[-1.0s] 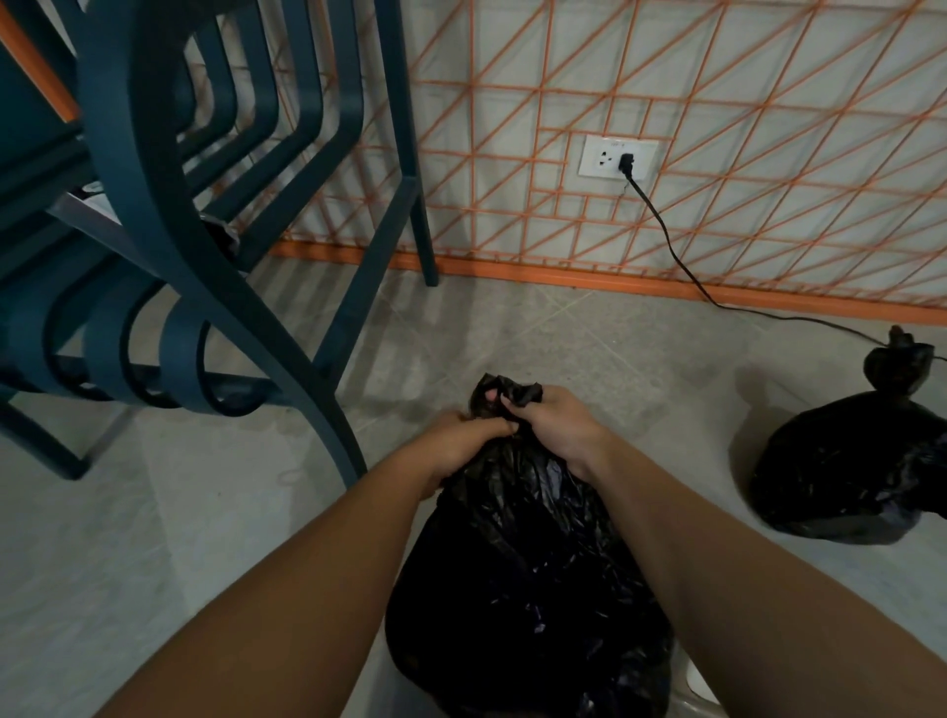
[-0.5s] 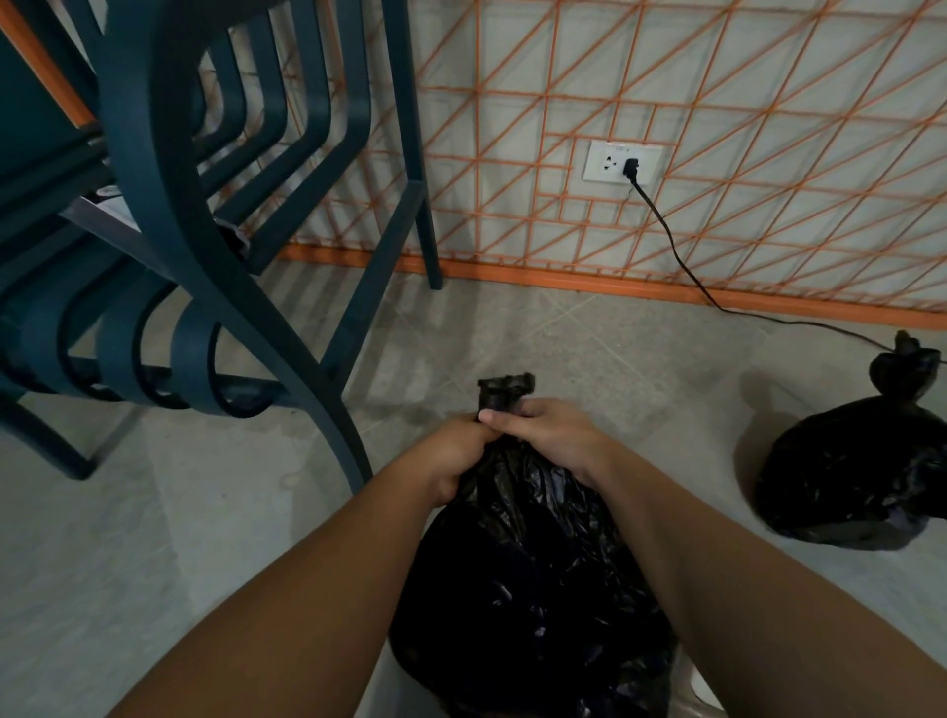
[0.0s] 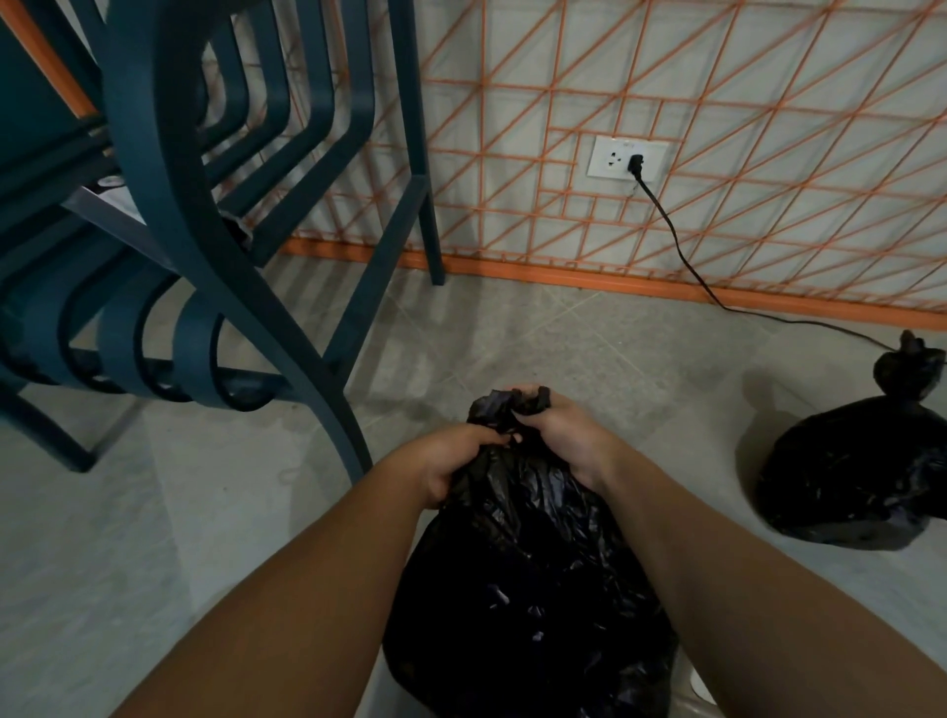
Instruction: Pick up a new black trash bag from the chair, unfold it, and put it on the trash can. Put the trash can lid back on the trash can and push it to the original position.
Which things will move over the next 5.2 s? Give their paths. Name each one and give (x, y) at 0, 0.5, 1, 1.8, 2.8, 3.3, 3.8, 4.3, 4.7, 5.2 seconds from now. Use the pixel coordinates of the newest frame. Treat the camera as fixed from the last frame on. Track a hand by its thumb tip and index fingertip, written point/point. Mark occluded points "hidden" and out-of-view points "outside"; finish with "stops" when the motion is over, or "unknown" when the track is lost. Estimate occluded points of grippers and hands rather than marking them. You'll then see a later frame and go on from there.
black trash bag liner: (527, 577) (527, 576) (526, 579) (528, 579) (519, 600) (541, 483) (563, 460) (583, 472) (554, 446) (554, 446)
white and beige swing lid: (697, 693) (697, 693) (697, 693) (697, 693) (697, 693) (697, 693) (697, 693) (697, 693) (697, 693) (877, 670)
left hand: (515, 443)/(528, 458) (508, 442)/(521, 434) (502, 428)/(498, 426) (498, 421)/(508, 431) (501, 477)/(503, 472) (493, 383)/(480, 359) (489, 391)/(491, 352) (629, 375)/(629, 349) (792, 545)/(783, 510) (728, 628)/(704, 585)
right hand: (510, 411)/(496, 402) (500, 421)/(494, 420) (518, 440)/(511, 423) (516, 435)/(518, 418) (571, 516)/(568, 492) (606, 426)/(613, 380) (656, 414)/(641, 370) (734, 420)/(733, 404) (858, 546)/(851, 531) (816, 643)/(828, 622)

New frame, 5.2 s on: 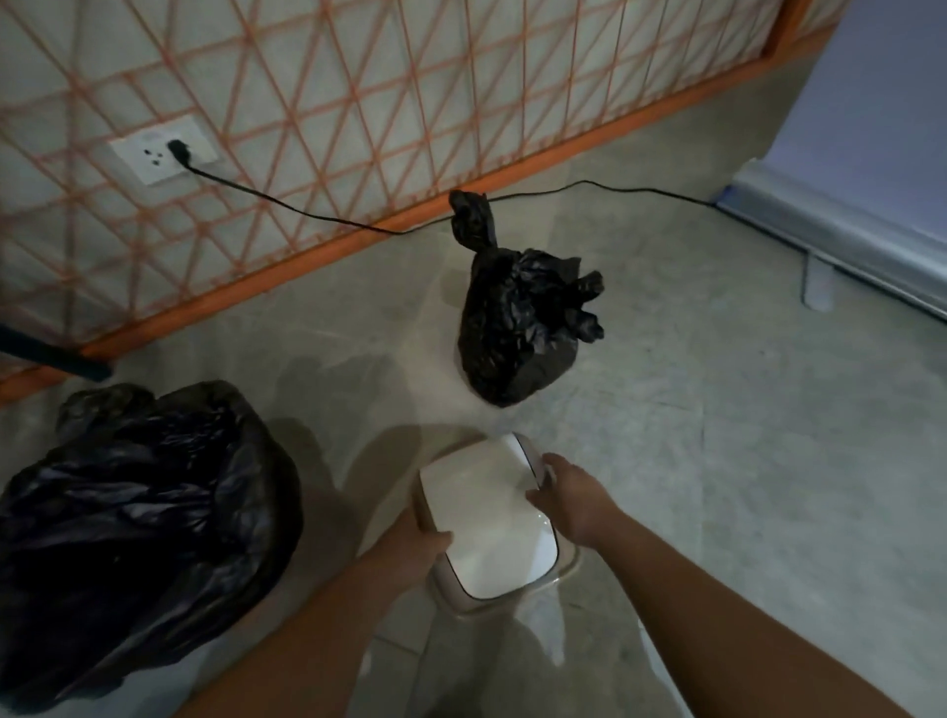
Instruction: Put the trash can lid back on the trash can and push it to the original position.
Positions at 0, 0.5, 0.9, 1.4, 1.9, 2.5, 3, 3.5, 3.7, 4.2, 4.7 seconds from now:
black trash bag liner: (141, 540) (141, 540) (141, 540) (141, 540) (141, 540) (141, 540) (186, 638) (184, 492) (174, 447) (158, 374) (160, 363)
white and beige swing lid: (493, 518) (480, 485) (399, 346) (4, 458) (50, 544) (84, 506) (81, 503) (83, 379) (79, 337) (64, 277) (62, 268)
beige trash can: hidden hidden hidden hidden hidden hidden hidden (144, 515) (144, 470) (139, 396) (141, 390)
left hand: (454, 538)/(440, 507) (461, 501)/(413, 475) (365, 341)/(346, 316) outside outside outside outside/(2, 509) outside/(12, 404) outside/(14, 358) (46, 315)/(10, 308) (81, 341)/outside
right hand: (528, 493)/(543, 463) (517, 457)/(535, 419) (459, 296)/(482, 263) (93, 394)/(146, 338) (110, 476)/(154, 420) (128, 429)/(165, 408) (97, 494)/(157, 432) (134, 398)/(174, 331) (120, 350)/(155, 292) (124, 345)/(163, 248) (138, 324)/(159, 249)

